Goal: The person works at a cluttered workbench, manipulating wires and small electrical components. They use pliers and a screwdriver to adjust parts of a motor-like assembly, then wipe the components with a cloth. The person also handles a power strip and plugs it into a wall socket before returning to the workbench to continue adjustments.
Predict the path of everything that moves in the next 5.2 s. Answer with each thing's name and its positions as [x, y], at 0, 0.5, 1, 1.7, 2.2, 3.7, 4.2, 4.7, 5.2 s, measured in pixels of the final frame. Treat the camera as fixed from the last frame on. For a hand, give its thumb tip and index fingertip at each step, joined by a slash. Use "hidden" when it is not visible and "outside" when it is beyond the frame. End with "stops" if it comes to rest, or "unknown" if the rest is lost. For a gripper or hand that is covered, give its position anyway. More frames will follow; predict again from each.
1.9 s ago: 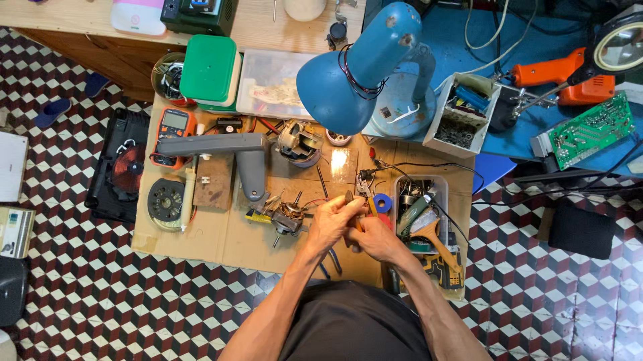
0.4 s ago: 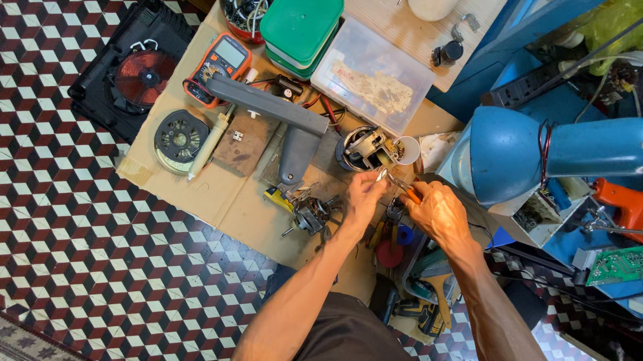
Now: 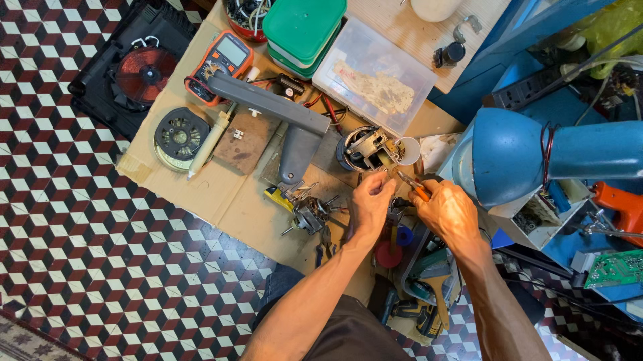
orange-handled pliers: [414, 186] [407, 186] [403, 184] [405, 182] [406, 182] [404, 184] [411, 197] [390, 207] [403, 202]
left hand: [392, 183]/[385, 175] [389, 176]/[385, 173] [386, 177]/[383, 174] [385, 175]/[384, 173] [385, 174]/[382, 173] [383, 173]/[381, 172] [377, 170]/[379, 171] [383, 177]/[382, 174] [384, 177]/[383, 175]
right hand: [412, 194]/[422, 188] [404, 191]/[415, 184] [398, 190]/[413, 185] [397, 188]/[411, 186] [402, 187]/[413, 180] [405, 190]/[419, 188] [404, 203]/[415, 207] [394, 214]/[401, 215] [400, 208]/[411, 217]

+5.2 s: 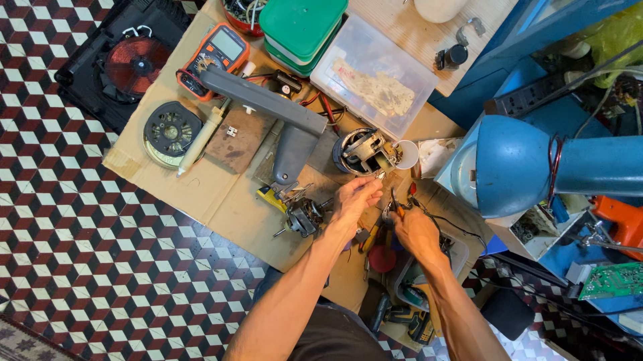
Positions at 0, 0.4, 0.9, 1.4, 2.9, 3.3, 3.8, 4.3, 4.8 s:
orange-handled pliers: [396, 208] [395, 198] [399, 192] [396, 190] [395, 193] [390, 225] [383, 247] [358, 261] [358, 261]
small metal tweezers: [379, 176] [378, 176] [377, 173] [377, 173] [378, 173] [373, 183] [341, 228] hidden hidden
left hand: [377, 183]/[376, 181] [377, 184]/[376, 182] [376, 181]/[375, 180] [375, 180]/[376, 178] [376, 181]/[376, 180] [372, 200]/[373, 197] [340, 238]/[337, 226] [233, 165]/[239, 169] [224, 156]/[234, 158]
right hand: [393, 214]/[404, 223] [400, 205]/[399, 199] [400, 198]/[401, 194] [392, 194]/[398, 193] [393, 196]/[408, 200] [388, 229]/[399, 236] [379, 262]/[391, 260] [332, 291]/[353, 284] [297, 264]/[320, 258]

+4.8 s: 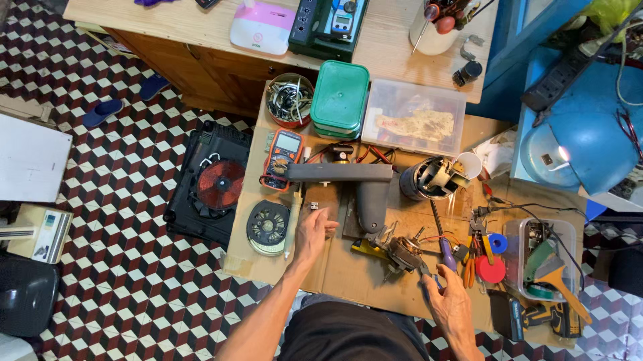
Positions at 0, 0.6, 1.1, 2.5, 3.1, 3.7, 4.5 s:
small metal tweezers: hidden hidden hidden [421, 217] [374, 162] [377, 117] hidden
small cardboard box of tissues: [496, 152] [496, 152] [496, 152] [473, 219] [392, 190] [392, 139] [409, 99]
white tissue: hidden hidden hidden hidden hidden [452, 99] [493, 196]
grey folding desk lamp: [340, 172] [335, 163] [329, 159] stops
left hand: [323, 214]/[327, 213] [381, 168]/[387, 185] [369, 205]/[368, 201] [415, 230]/[406, 214] [383, 177]/[371, 155] [386, 123]/[374, 111] [495, 193]/[499, 179]
right hand: [425, 279]/[440, 266] [446, 238]/[449, 233] [482, 161]/[488, 150] [462, 268]/[466, 256] [425, 191]/[432, 177] [452, 118]/[457, 115] [508, 212]/[499, 200]

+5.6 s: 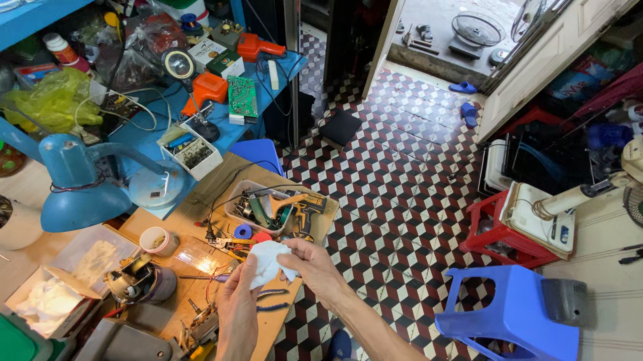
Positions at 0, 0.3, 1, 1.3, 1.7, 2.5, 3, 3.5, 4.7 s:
white tissue: [269, 262] [273, 278] [249, 292] [224, 288] [217, 317] [251, 271] [223, 275] [216, 283] [221, 277]
torn piece of white tissue: hidden hidden hidden hidden hidden outside [66, 293] [46, 288] hidden
left hand: [248, 261]/[260, 261] [247, 275]/[255, 275] [234, 297]/[242, 290] [201, 302]/[214, 293] [193, 330]/[203, 324] outside/[88, 360] [90, 300]/[81, 290] [96, 303]/[82, 278] [153, 300]/[131, 293]
right hand: [279, 256]/[272, 251] [291, 271]/[286, 264] [258, 294]/[252, 294] [257, 314]/[249, 313] [222, 260]/[220, 260] [242, 264]/[246, 263] [220, 278]/[226, 273] [215, 282]/[215, 282] [221, 278]/[219, 277]

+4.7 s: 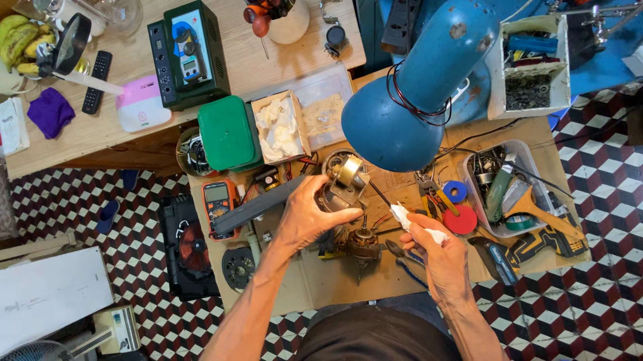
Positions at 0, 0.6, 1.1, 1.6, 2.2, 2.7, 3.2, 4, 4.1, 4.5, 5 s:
white tissue: [414, 224] [399, 216] [389, 215] [396, 217] [408, 207] [394, 210] [404, 210] [445, 206] [441, 213] [412, 243] [393, 266]
metal motor housing with gearbox: [343, 183] [349, 204] [354, 208] [360, 211] [341, 204] [341, 208] [339, 207] [284, 193] [284, 196] [320, 168] [326, 151]
left hand: [356, 215]/[334, 178] [361, 232]/[337, 195] [360, 236]/[343, 195] [362, 238]/[345, 193] [357, 224]/[332, 195] [353, 231]/[325, 189] [349, 230]/[325, 199] [273, 215]/[283, 191] [278, 223]/[283, 196] [322, 194]/[304, 175] [335, 175]/[300, 147]
right hand: [416, 229]/[409, 218] [378, 200]/[377, 180] [364, 206]/[362, 201] [371, 203]/[372, 195] [413, 201]/[407, 196] [403, 214]/[400, 204] [406, 212]/[402, 202] [441, 205]/[445, 192] [436, 213]/[439, 201] [419, 244]/[415, 234] [394, 271]/[399, 257]

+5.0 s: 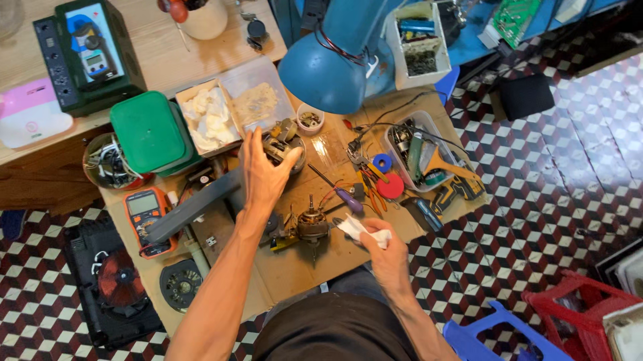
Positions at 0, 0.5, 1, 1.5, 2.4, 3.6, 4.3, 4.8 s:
white tissue: [362, 232] [292, 246] [288, 284] [302, 288] [330, 269] [353, 212] [349, 203] [365, 215]
thin metal hand tool: hidden hidden hidden hidden [378, 208] [390, 187] [395, 195] [378, 179]
left hand: [298, 152]/[261, 128] [279, 244]/[286, 245] [278, 281]/[285, 279] [293, 284]/[298, 282] [324, 269]/[330, 264] [346, 202]/[347, 204] [342, 195]/[347, 202] [365, 209]/[360, 206]
right hand: [363, 235]/[365, 223] [360, 236]/[362, 227] [397, 200]/[408, 191] [400, 197]/[407, 189] [354, 283]/[355, 282] [395, 206]/[394, 202] [398, 218]/[389, 215] [368, 196]/[366, 197]

